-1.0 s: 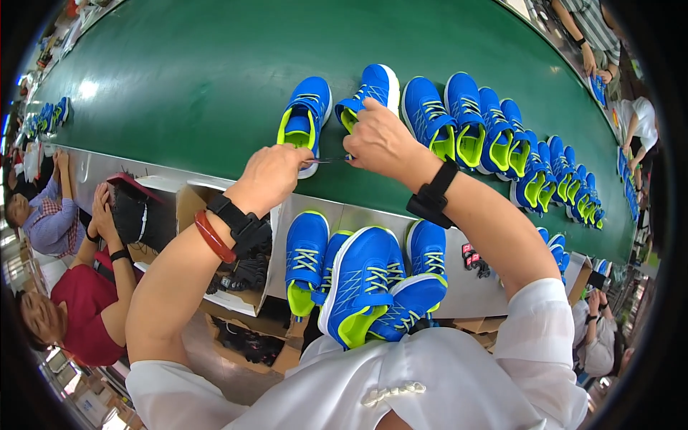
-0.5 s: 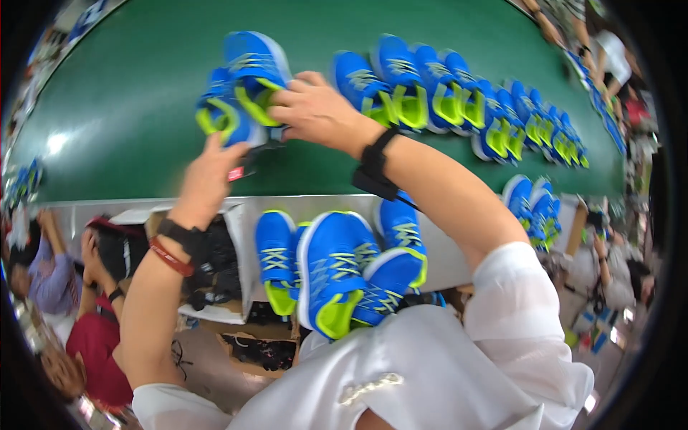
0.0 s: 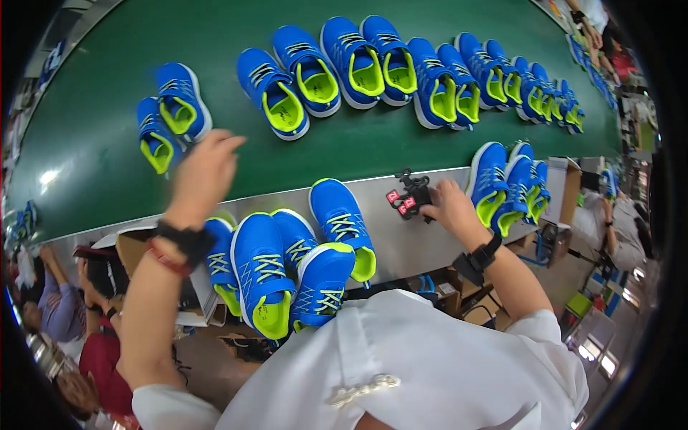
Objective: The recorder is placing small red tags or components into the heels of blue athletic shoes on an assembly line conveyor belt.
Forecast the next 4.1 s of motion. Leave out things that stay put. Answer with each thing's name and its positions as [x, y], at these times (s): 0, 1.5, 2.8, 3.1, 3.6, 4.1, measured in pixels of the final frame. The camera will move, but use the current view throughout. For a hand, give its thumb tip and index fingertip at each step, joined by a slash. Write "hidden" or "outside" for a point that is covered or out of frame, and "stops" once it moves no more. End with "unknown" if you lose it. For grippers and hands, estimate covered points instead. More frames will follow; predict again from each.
blue athletic shoe: [272, 94] [230, 88] [186, 101] stops
blue athletic shoe: [307, 71] [279, 66] [223, 72] stops
blue athletic shoe: [353, 62] [353, 62] [353, 62] [304, 60] [270, 72] hidden
black shoe hanger with red tag: [415, 197] [266, 146] hidden [201, 158] stops
black shoe hanger with red tag: hidden [422, 198] [422, 198] [421, 198] [334, 147] [307, 143]
left hand: [229, 159]/[238, 141] [245, 156]/[258, 130] [256, 133]/[271, 112] [296, 113]/[303, 96] [288, 133]/[291, 126] unknown
right hand: [429, 208]/[441, 192] [304, 107]/[304, 102] [423, 186]/[431, 176] [429, 212]/[441, 206] [346, 151]/[345, 154] [321, 143]/[319, 150]

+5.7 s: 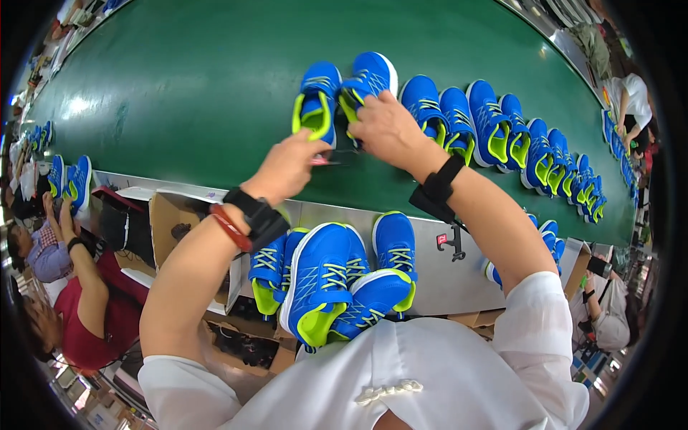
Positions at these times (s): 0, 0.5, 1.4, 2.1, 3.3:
blue athletic shoe: [424, 111] [424, 111] [371, 111] [348, 104] [331, 83]
blue athletic shoe: [457, 124] [457, 124] [457, 124] [409, 118] [376, 85]
black shoe hanger with red tag: [335, 157] [281, 151] stops
black shoe hanger with red tag: [451, 241] [448, 235] [402, 184] [368, 169] [347, 162]
left hand: [303, 159]/[321, 149] [361, 163]/[381, 148] [371, 163]/[373, 155] [343, 172]/[371, 149] [316, 154]/[345, 141]
right hand: [360, 149]/[358, 135] [447, 238]/[456, 221] [403, 197]/[397, 200] [427, 155]/[427, 148] [386, 144]/[386, 130]

